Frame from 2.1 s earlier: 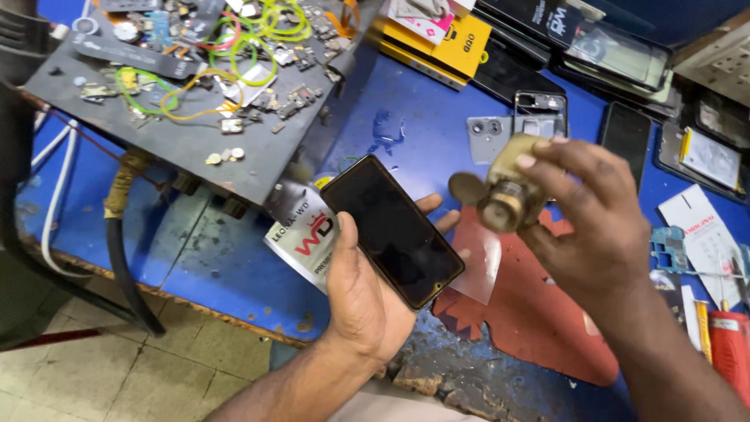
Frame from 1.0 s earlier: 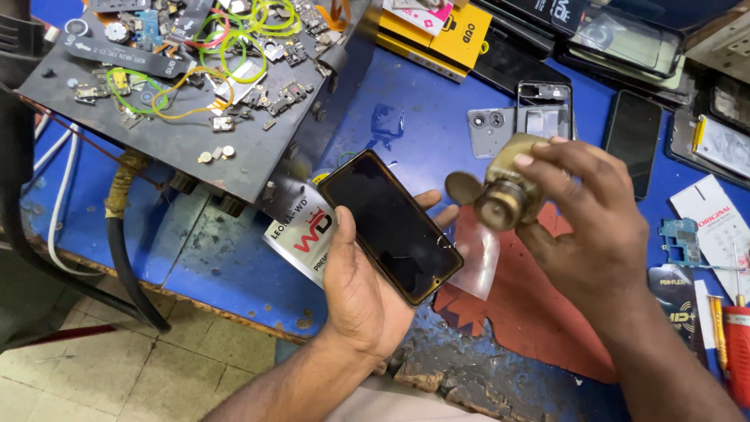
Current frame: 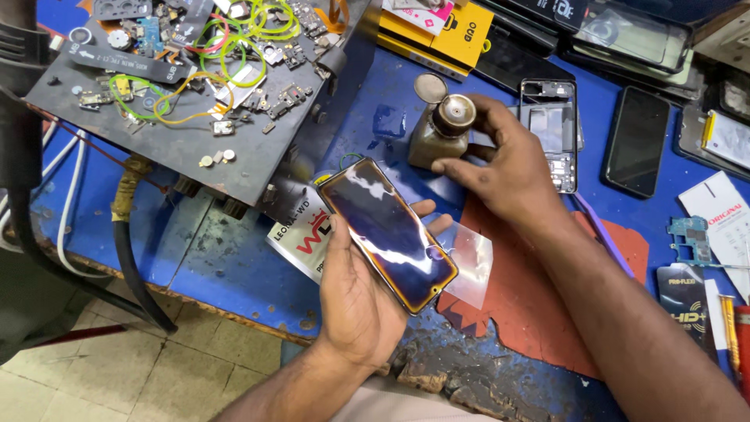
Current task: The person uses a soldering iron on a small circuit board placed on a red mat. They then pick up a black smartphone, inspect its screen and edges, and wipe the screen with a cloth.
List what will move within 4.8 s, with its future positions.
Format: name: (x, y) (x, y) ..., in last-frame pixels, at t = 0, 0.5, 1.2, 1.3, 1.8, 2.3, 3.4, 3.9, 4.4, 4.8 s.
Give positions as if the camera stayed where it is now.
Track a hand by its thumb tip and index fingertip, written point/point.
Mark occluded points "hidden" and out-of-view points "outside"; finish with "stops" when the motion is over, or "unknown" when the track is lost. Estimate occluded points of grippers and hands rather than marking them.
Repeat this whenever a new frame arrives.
black smartphone with cracked screen: (388, 234) (409, 244) (419, 256) (421, 255) (438, 268) (441, 280) (442, 280) (443, 281) (444, 282) (437, 284)
clear plastic sheet: (466, 263) (480, 272) (479, 335) (479, 333) (509, 327) (495, 346) (500, 346) (500, 347) (502, 349) (491, 344)
left hand: (329, 214)/(398, 191) (356, 222)/(435, 217) (357, 228)/(437, 217) (359, 228)/(440, 218) (382, 235)/(469, 240) (390, 243)/(471, 257) (390, 247)/(472, 264) (392, 250)/(470, 260) (392, 254)/(469, 258) (387, 253)/(463, 265)
right hand: (442, 165)/(460, 102) (495, 284)/(492, 304) (492, 319)/(485, 339) (491, 327)/(480, 341) (489, 359)/(492, 385) (484, 375)/(483, 402) (500, 373)/(504, 304) (493, 378)/(499, 306) (492, 382)/(497, 314) (481, 379)/(480, 310)

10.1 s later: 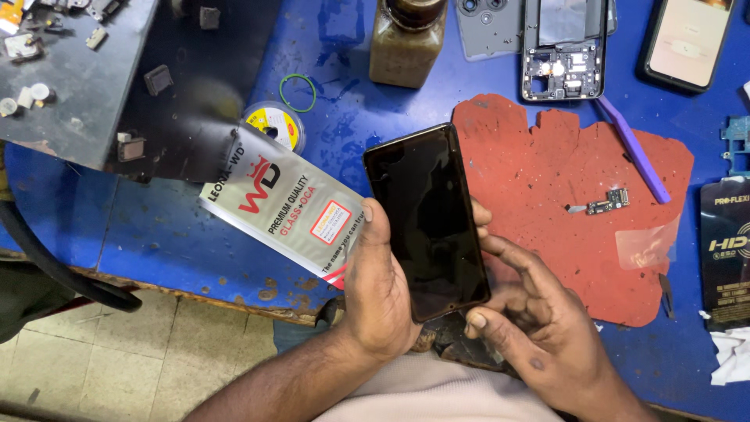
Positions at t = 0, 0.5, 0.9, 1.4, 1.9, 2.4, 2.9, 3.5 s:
right hand: (479, 321)/(485, 247) (503, 329)/(498, 289) (495, 323)/(480, 326) (478, 317)/(470, 327) (480, 322)/(475, 334) (479, 318)/(468, 326) (483, 319)/(475, 324) (484, 320)/(478, 326)

